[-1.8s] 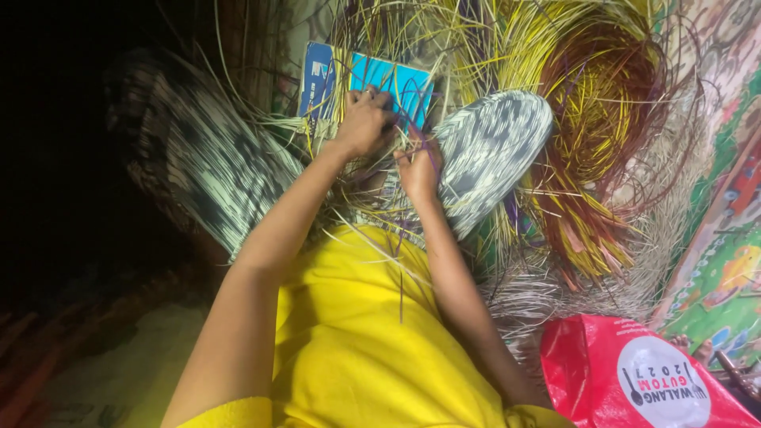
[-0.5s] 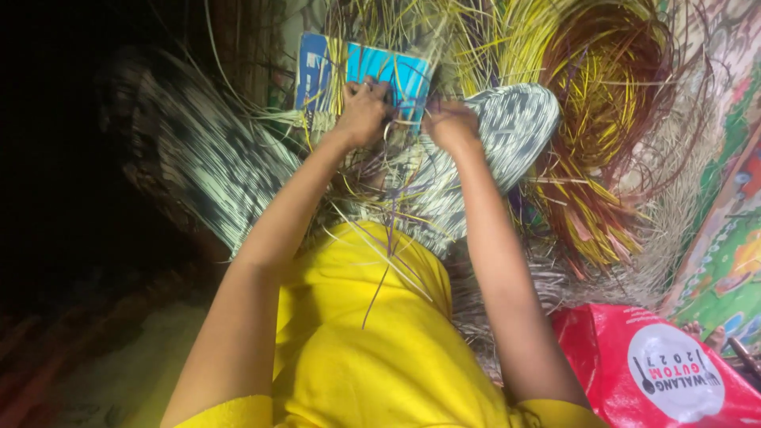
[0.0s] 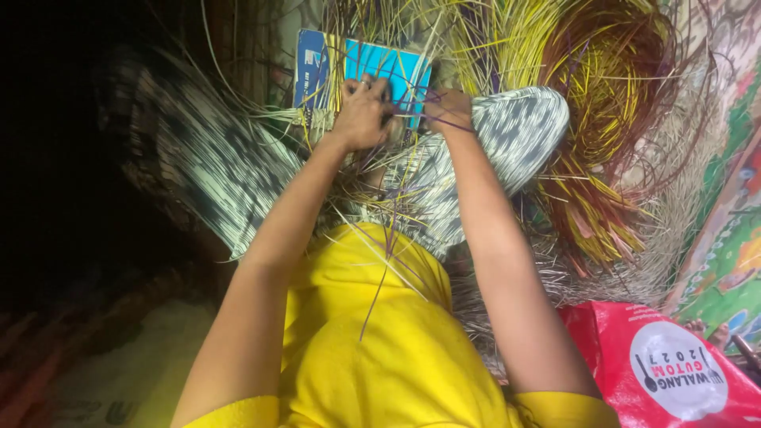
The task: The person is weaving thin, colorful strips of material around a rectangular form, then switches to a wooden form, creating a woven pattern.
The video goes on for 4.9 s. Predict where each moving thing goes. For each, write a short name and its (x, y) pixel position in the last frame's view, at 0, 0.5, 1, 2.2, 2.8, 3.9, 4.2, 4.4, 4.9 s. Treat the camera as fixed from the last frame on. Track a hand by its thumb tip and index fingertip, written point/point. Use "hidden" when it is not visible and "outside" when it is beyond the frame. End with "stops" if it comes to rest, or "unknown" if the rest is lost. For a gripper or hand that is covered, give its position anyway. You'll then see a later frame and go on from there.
right hand: (426, 104)/(427, 105) (440, 92)/(447, 89) (389, 139)/(397, 120) (422, 134)/(425, 129) (397, 142)/(390, 147) (397, 120)/(410, 105) (394, 132)/(417, 120) (404, 117)/(417, 112) (404, 93)/(407, 99)

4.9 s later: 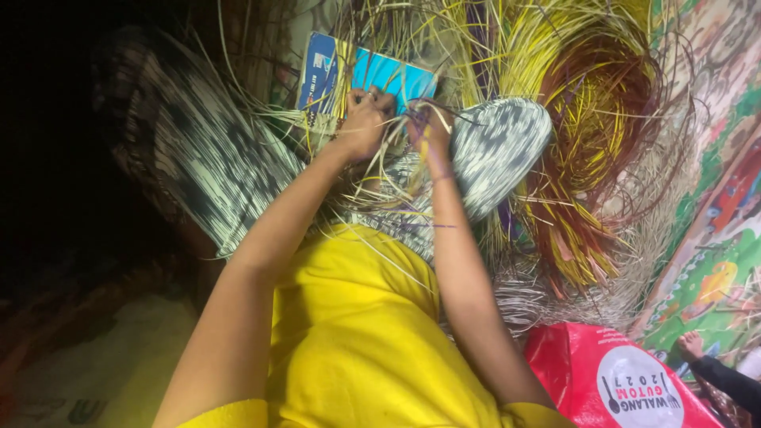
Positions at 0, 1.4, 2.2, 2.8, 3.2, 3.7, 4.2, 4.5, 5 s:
left hand: (393, 126)/(386, 125) (403, 129)/(400, 130) (402, 131)/(400, 127) (401, 124)/(403, 123) (404, 128)/(402, 123) (404, 128)/(402, 120) (405, 137)/(405, 130) (411, 131)/(411, 130) (410, 132)/(406, 128)
right hand: (413, 103)/(415, 110) (407, 124)/(422, 111) (426, 138)/(428, 135) (427, 129)/(427, 126) (430, 118)/(430, 116) (432, 113)/(431, 112) (429, 119)/(432, 117) (433, 136)/(434, 134) (432, 128)/(428, 129)

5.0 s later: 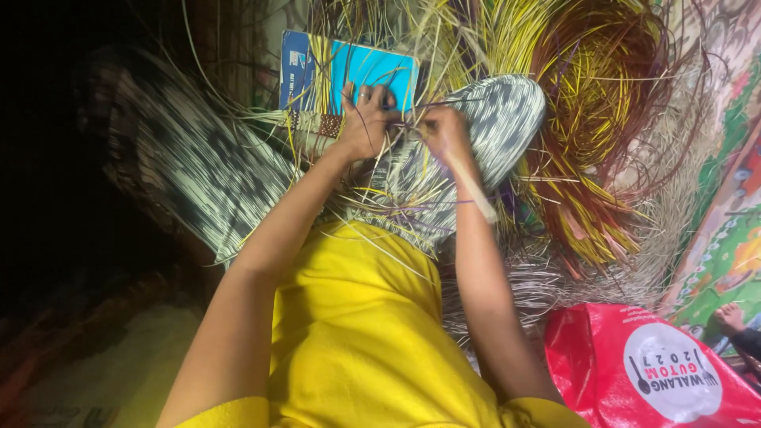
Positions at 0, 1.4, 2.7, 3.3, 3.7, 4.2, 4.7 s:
left hand: (397, 129)/(393, 126) (383, 107)/(385, 100) (386, 99)/(388, 59) (378, 167)/(375, 172) (369, 162)/(368, 155) (389, 158)/(396, 150) (387, 153)/(398, 142)
right hand: (418, 123)/(414, 125) (366, 164)/(388, 144) (387, 168)/(370, 156) (384, 125)/(386, 104) (390, 126)/(390, 111) (395, 130)/(402, 128) (411, 140)/(410, 134)

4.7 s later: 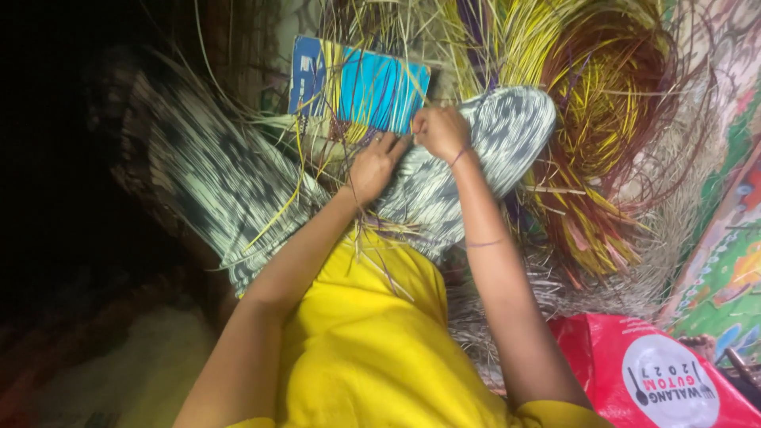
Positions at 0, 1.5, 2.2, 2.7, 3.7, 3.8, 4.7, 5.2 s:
woven band of colorful straw strips: (347, 132) (354, 137) (358, 136) (364, 138) (363, 141) (364, 139) stops
left hand: (396, 151)/(408, 140) (387, 159)/(373, 162) (372, 163)/(355, 155) (389, 139)/(398, 159) (372, 161)/(361, 158) (375, 156)/(362, 157) (393, 146)/(393, 163) (402, 148)/(398, 161)
right hand: (420, 139)/(419, 133) (387, 125)/(400, 121) (397, 118)/(403, 114) (395, 128)/(399, 120) (391, 146)/(390, 125) (381, 129)/(387, 120) (396, 127)/(399, 112) (421, 123)/(419, 116)

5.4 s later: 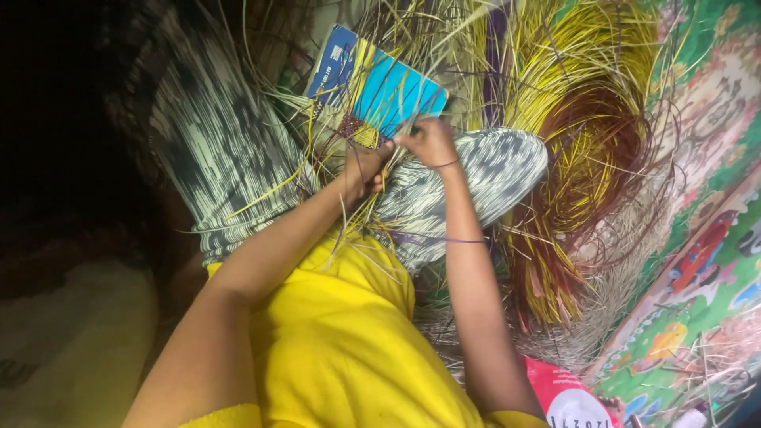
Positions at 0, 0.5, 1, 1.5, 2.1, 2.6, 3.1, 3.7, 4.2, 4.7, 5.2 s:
woven band of colorful straw strips: (360, 133) (357, 131) (360, 134) (357, 129) (357, 126) (349, 126) (355, 133) (362, 126) (363, 129) (347, 123) (351, 121)
left hand: (392, 146)/(386, 162) (398, 158)/(387, 170) (354, 176)/(351, 161) (393, 190)/(398, 181) (364, 176)/(371, 161) (297, 104)/(309, 92) (297, 113)/(302, 110) (298, 105)/(308, 101) (310, 109)/(307, 106) (285, 84)/(294, 69) (314, 118)/(310, 110)
right hand: (394, 143)/(401, 131) (407, 130)/(426, 123) (393, 150)/(403, 146) (364, 211)/(356, 201) (384, 105)/(377, 84) (348, 125)/(334, 110) (383, 139)/(374, 127) (439, 140)/(435, 135) (432, 143)/(425, 138) (352, 121)/(331, 104) (334, 113)/(318, 124)

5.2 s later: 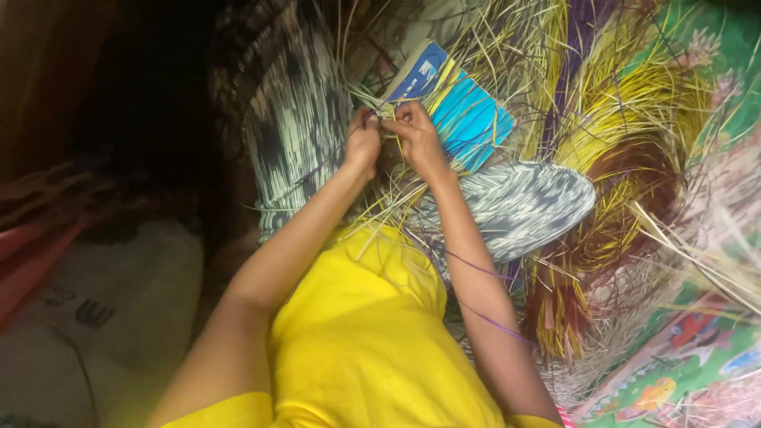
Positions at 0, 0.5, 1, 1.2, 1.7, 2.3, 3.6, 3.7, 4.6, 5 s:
right hand: (399, 121)/(381, 127) (401, 115)/(375, 112) (398, 113)/(375, 115) (399, 112)/(379, 119) (365, 118)/(372, 114) (377, 162)/(377, 149) (396, 155)/(378, 153) (394, 114)/(378, 111) (365, 105)/(362, 102) (367, 109)/(367, 107)

